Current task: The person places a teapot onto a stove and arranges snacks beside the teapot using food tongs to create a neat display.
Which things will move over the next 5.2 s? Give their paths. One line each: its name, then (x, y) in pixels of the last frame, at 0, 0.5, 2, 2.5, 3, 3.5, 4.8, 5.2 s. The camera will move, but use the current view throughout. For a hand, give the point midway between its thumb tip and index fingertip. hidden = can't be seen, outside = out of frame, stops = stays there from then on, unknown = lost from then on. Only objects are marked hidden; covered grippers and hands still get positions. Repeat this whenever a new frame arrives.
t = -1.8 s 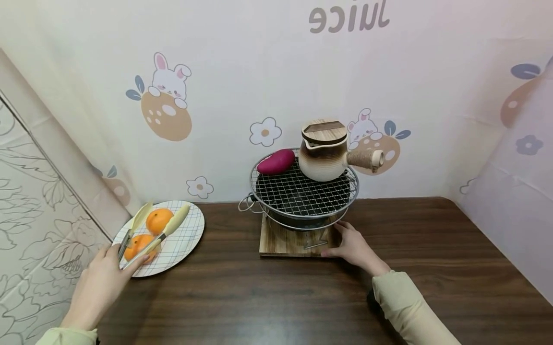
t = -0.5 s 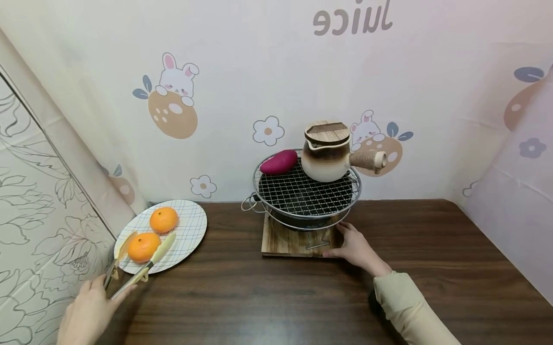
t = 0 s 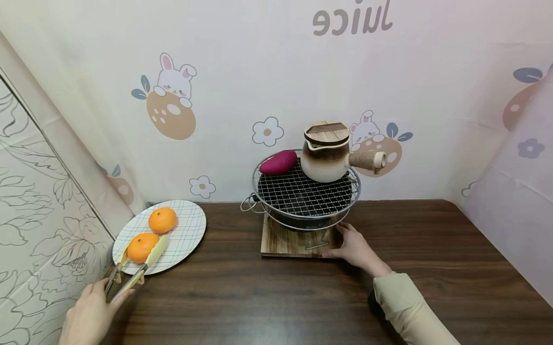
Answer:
metal tongs with cream tips: (126, 274) (127, 270) (196, 211) (223, 204) (231, 201) (235, 200) (211, 193) (181, 201)
orange mandarin: (143, 248) (146, 243) (224, 180) (250, 178) (259, 177) (263, 178) stops
left hand: (125, 282) (126, 280) (196, 219) (222, 212) (232, 207) (236, 207) (210, 200) (181, 211)

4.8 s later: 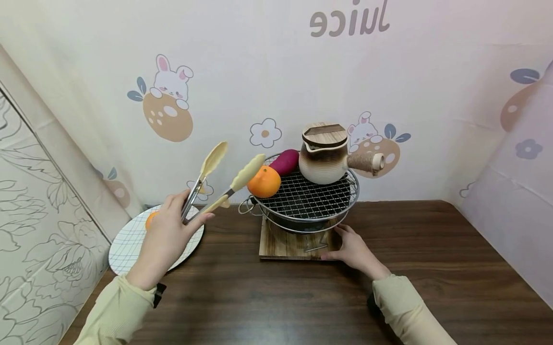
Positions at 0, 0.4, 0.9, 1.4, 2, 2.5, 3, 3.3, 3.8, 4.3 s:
metal tongs with cream tips: (208, 196) (178, 204) (152, 224) (139, 243) (137, 250) (141, 249) (141, 250) (140, 248) (140, 240) (156, 228)
orange mandarin: (153, 221) (153, 221) (153, 221) (153, 221) (153, 221) (158, 224) (159, 223) (157, 221) (159, 208) (180, 193)
left hand: (208, 203) (178, 214) (152, 234) (135, 254) (132, 260) (138, 259) (138, 260) (137, 259) (136, 252) (151, 242)

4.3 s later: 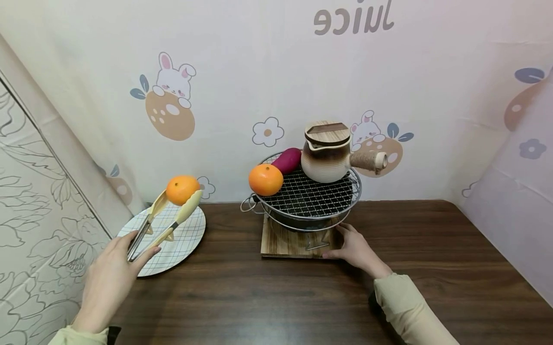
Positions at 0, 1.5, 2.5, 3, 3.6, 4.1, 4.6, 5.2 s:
metal tongs with cream tips: (158, 225) (258, 231) (274, 221) (275, 218) (267, 210) (226, 200) (207, 205) (205, 209)
orange mandarin: (183, 190) (300, 195) (310, 195) stops
left hand: (154, 240) (250, 247) (270, 233) (272, 230) (263, 224) (225, 218) (207, 219) (204, 222)

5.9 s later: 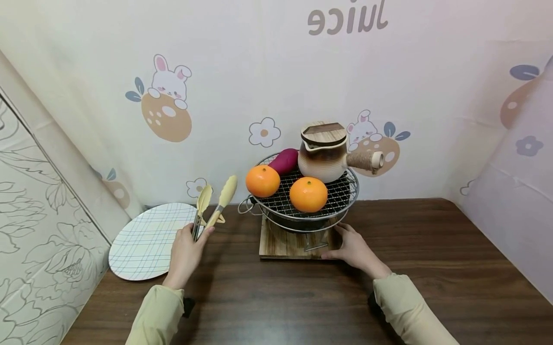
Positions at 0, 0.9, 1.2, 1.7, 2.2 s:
metal tongs with cream tips: (207, 214) (218, 219) (220, 219) stops
left hand: (208, 227) (221, 231) (225, 234) (228, 236) (227, 238)

